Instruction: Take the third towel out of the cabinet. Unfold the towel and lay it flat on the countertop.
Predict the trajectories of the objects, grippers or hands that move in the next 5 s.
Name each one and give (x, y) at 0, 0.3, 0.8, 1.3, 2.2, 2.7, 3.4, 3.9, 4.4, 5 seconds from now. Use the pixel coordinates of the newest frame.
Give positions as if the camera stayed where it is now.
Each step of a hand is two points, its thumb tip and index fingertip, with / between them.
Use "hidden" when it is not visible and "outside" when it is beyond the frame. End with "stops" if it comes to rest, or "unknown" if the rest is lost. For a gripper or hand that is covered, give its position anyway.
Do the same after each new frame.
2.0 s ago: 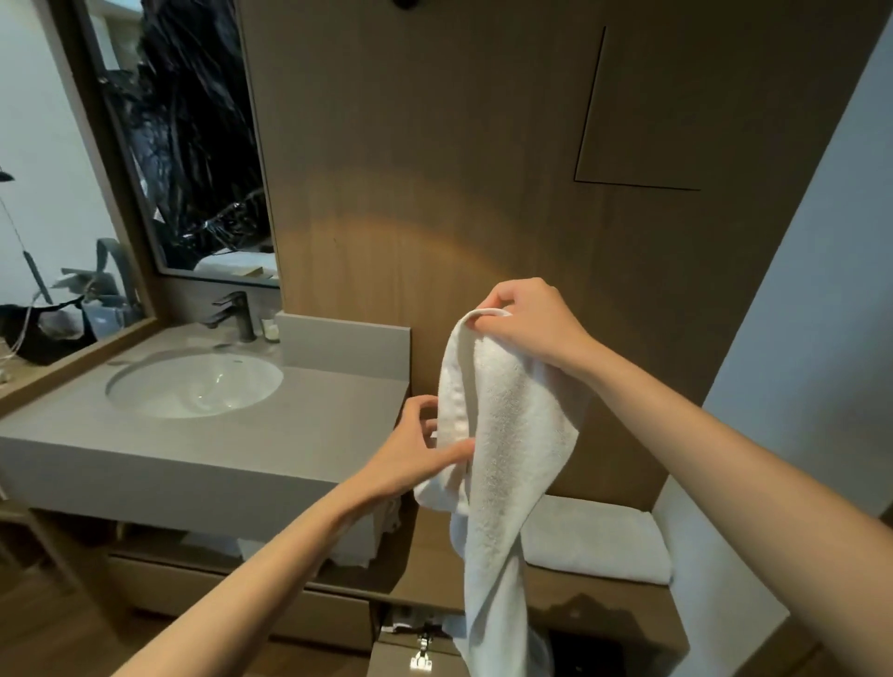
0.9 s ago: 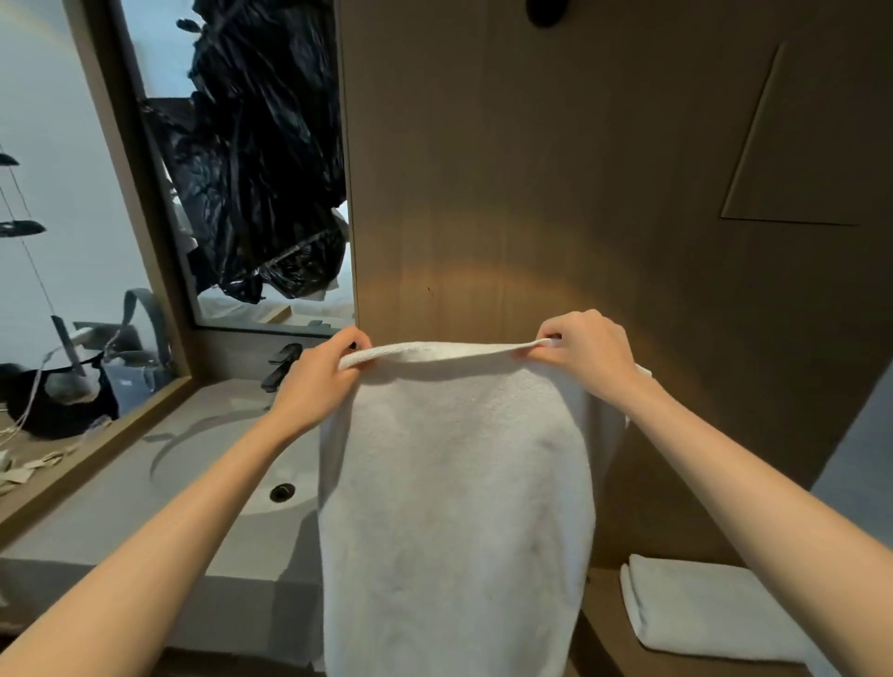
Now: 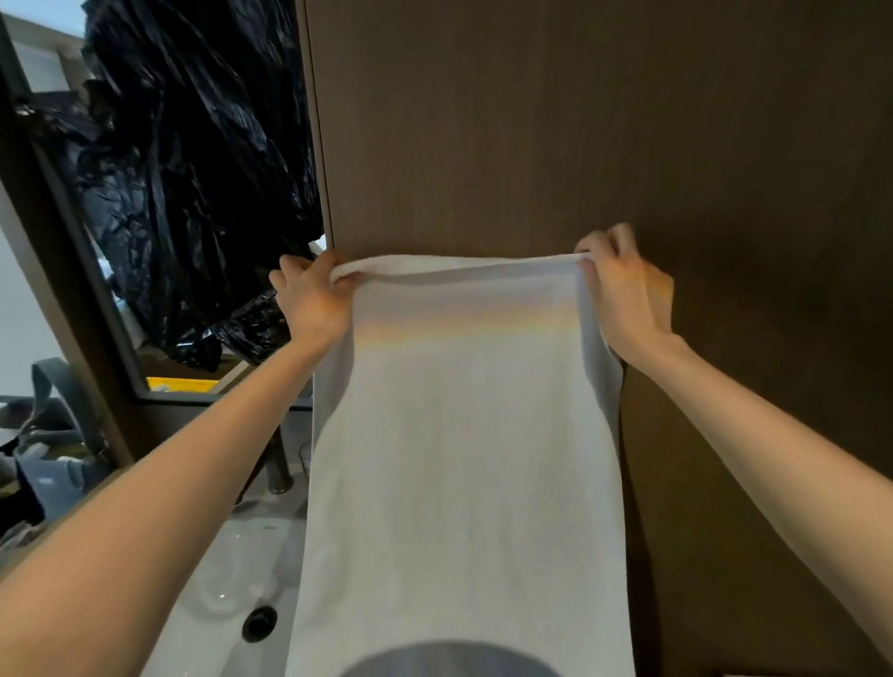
white hand towel: (465, 468) (465, 516) outside outside outside outside outside outside outside outside
left hand: (356, 267)/(341, 267) (363, 315)/(364, 312) (342, 573)/(350, 574) outside outside outside outside outside outside outside
right hand: (588, 269)/(589, 254) (587, 308)/(591, 300) (572, 573)/(584, 574) outside outside outside outside outside outside outside

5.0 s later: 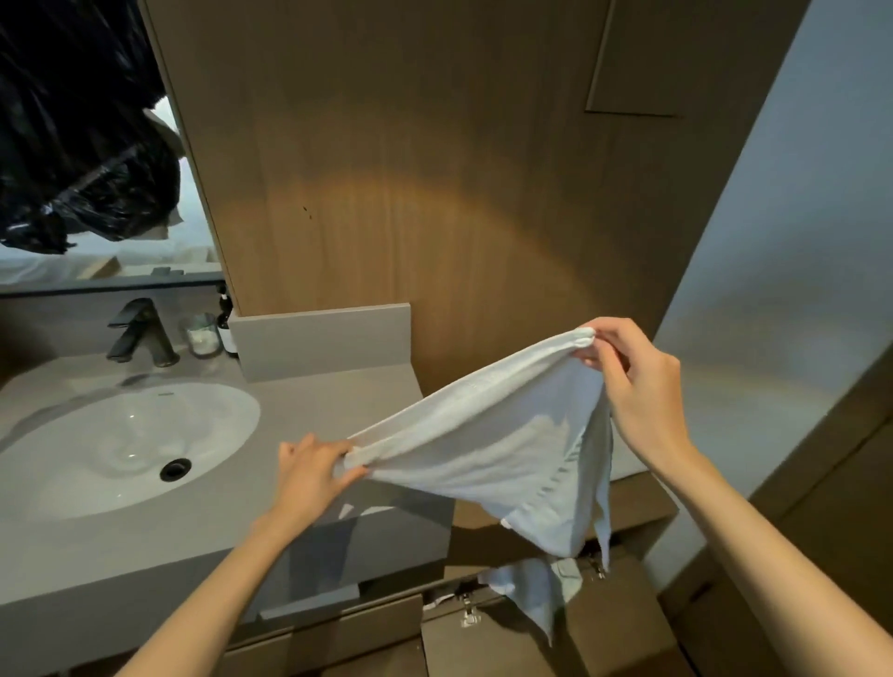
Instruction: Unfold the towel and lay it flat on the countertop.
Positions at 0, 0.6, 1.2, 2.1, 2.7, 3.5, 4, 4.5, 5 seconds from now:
white hand towel: (509, 440) (490, 615) (328, 523) (320, 443) (340, 439) (343, 463) stops
left hand: (370, 465)/(357, 465) (297, 499)/(280, 513) (166, 454)/(155, 477) (221, 363)/(215, 366) (250, 378)/(252, 373) (302, 394)/(293, 380) (316, 421)/(315, 401) (283, 428)/(272, 410) (293, 473)/(291, 448)
right hand: (594, 340)/(579, 331) (632, 448)/(612, 436) (467, 406)/(457, 399) (412, 345)/(412, 344) (418, 368)/(414, 362) (377, 385)/(382, 371) (342, 423)/(342, 408) (387, 418)/(390, 405) (377, 464)/(374, 439)

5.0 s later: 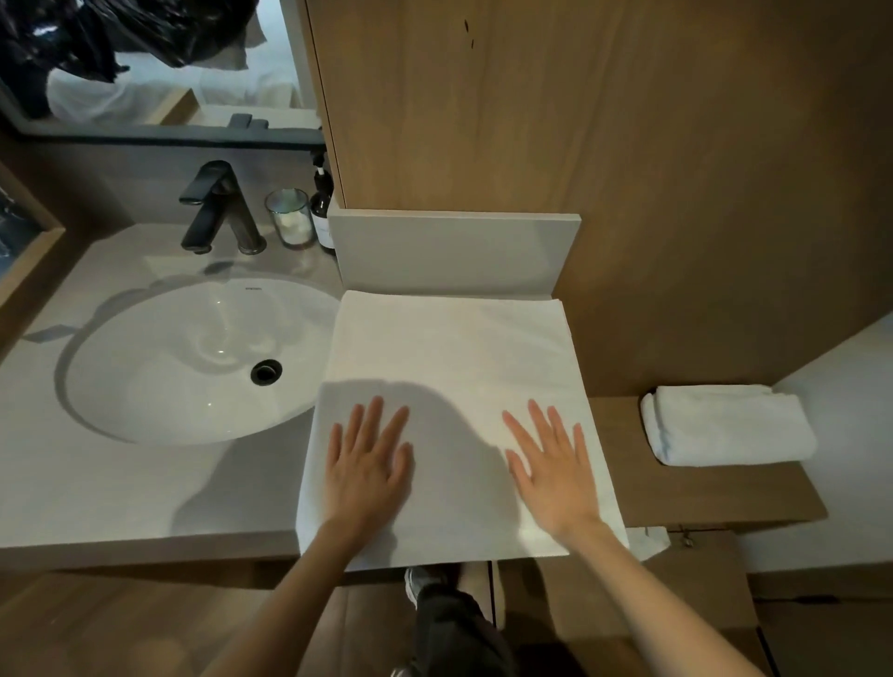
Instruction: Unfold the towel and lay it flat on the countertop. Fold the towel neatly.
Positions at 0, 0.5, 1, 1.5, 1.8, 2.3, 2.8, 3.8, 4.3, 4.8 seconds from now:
white hand towel: (458, 426) (458, 426) (458, 426) (458, 426) (458, 426) (458, 427) (461, 431) (443, 438) stops
left hand: (406, 444)/(403, 404) (399, 450)/(398, 412) (396, 445)/(395, 406) (433, 488)/(434, 454) (379, 499)/(380, 465) (360, 478)/(370, 463) (374, 451)/(384, 443) (427, 434)/(426, 393) (346, 413)/(338, 381) (306, 414)/(312, 385)
right hand: (513, 451)/(508, 412) (582, 486)/(597, 453) (607, 505)/(623, 480) (474, 505)/(464, 461) (510, 528)/(509, 464) (527, 489)/(521, 466) (509, 469)/(508, 449) (445, 426)/(445, 389) (536, 427)/(543, 393) (552, 421)/(559, 387)

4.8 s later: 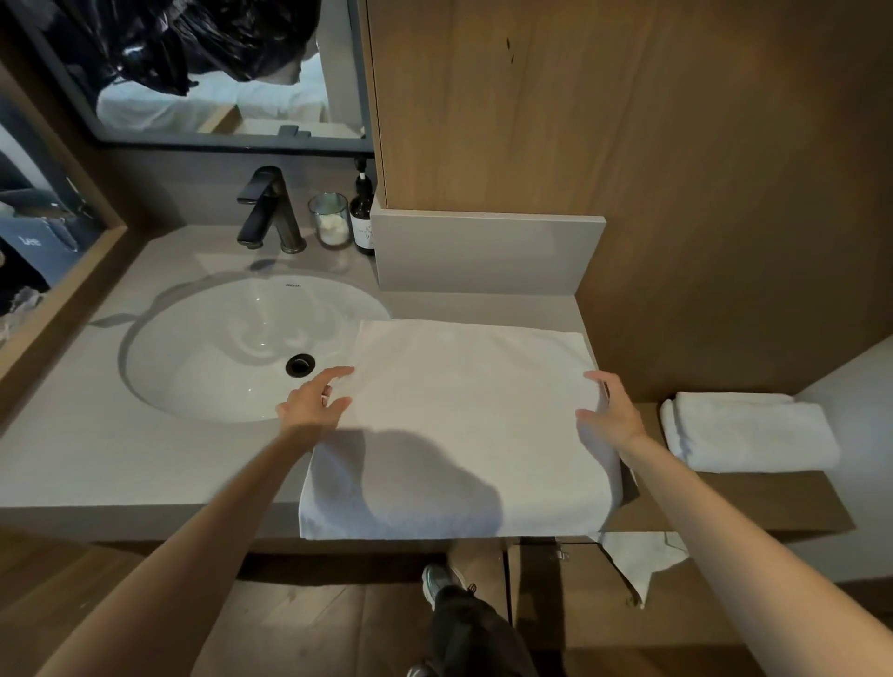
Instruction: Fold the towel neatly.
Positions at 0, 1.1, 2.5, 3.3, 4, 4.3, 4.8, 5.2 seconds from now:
white hand towel: (467, 426) (453, 451) (475, 405) (473, 406) (470, 421) (470, 421) (473, 415) (474, 397)
left hand: (345, 398)/(352, 371) (297, 389)/(298, 381) (333, 412)/(333, 423) (402, 422)/(404, 393) (426, 467)/(421, 420) (404, 509)/(415, 445) (348, 462)/(367, 452) (345, 372)/(324, 393)
right hand: (578, 411)/(585, 379) (628, 391)/(624, 379) (606, 414)/(610, 417) (547, 417)/(542, 385) (525, 464)/(529, 409) (535, 527)/(538, 436) (592, 453)/(580, 457) (612, 383)/(617, 383)

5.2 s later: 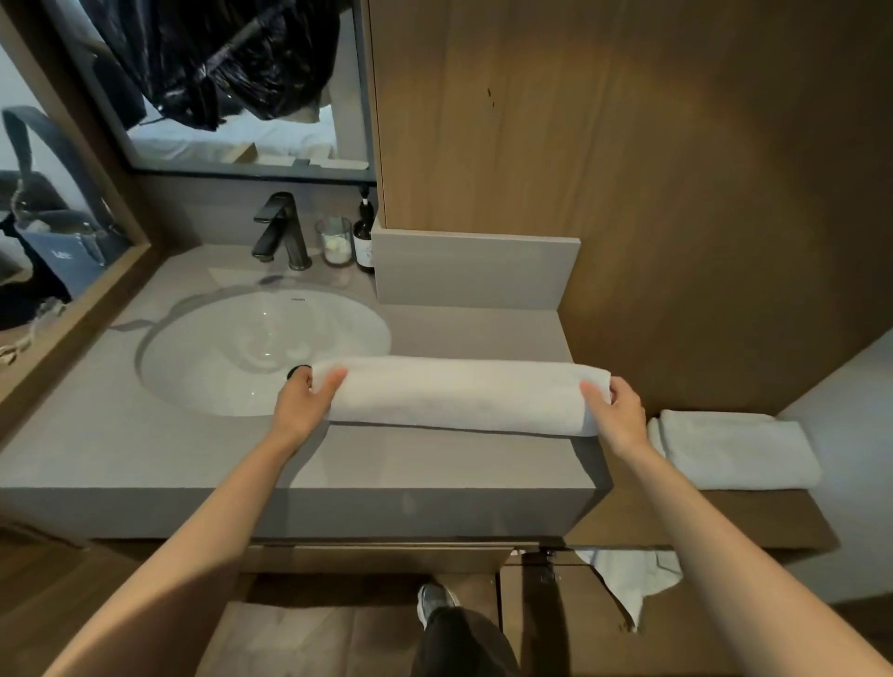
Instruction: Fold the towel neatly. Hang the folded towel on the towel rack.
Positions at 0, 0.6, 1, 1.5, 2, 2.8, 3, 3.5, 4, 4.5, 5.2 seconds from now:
white hand towel: (460, 395) (461, 388) (457, 387) (458, 391) (458, 391) (457, 390) (455, 379) (501, 281) (817, 267) hidden hidden
left hand: (343, 367)/(323, 388) (348, 347)/(341, 358) (348, 345)/(335, 348) (458, 377)/(450, 347) (409, 372)/(400, 345) (357, 347)/(357, 362) (359, 318)/(355, 318) (516, 178)/(517, 147) outside unknown
right hand: (585, 382)/(590, 383) (574, 370)/(577, 375) (569, 380)/(581, 355) (458, 390)/(466, 365) (529, 385)/(540, 355) (534, 384)/(548, 356) (536, 386)/(550, 358) (558, 248)/(568, 209) outside unknown

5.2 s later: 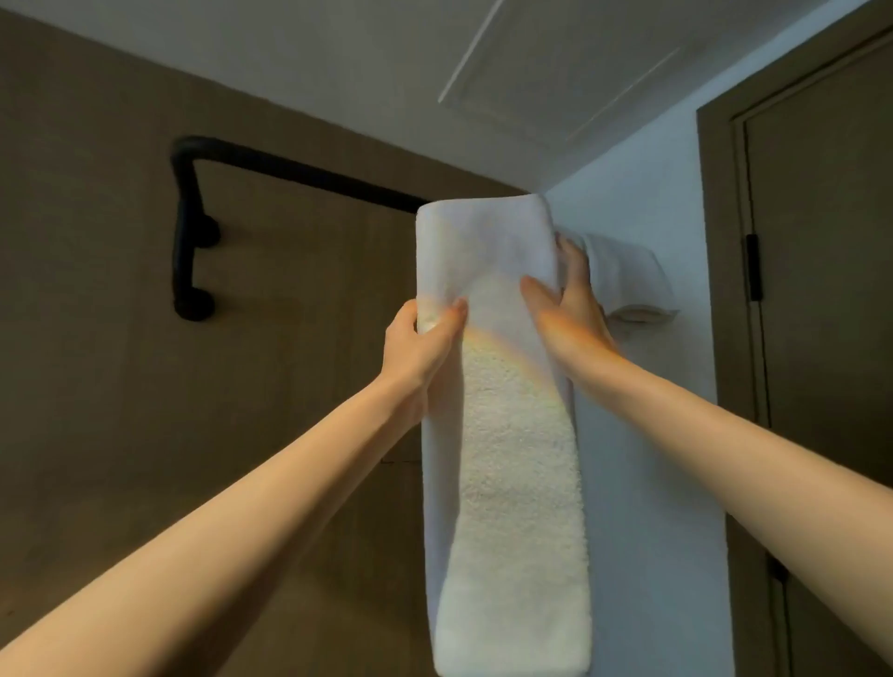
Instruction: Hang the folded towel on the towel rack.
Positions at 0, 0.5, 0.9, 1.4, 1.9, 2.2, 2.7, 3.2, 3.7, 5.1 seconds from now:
white hand towel: (500, 440) (473, 301) (466, 232) (459, 254) (460, 270) (460, 266) (462, 267) (466, 270) (474, 267) (476, 265)
left hand: (462, 299)/(451, 307) (453, 196)/(431, 186) (453, 225)/(446, 178) (460, 227)/(449, 182) (450, 267)/(405, 214) (455, 260)/(413, 214) (426, 267)/(426, 248) (449, 322)/(434, 280) (451, 313)/(444, 267) (460, 305)/(439, 279)
right hand: (529, 273)/(548, 234) (497, 225)/(509, 185) (496, 175)/(508, 144) (484, 178)/(483, 164) (443, 222)/(449, 192) (444, 206)/(452, 195) (450, 275)/(452, 229) (488, 285)/(464, 249) (502, 310)/(463, 277) (499, 323)/(489, 289)

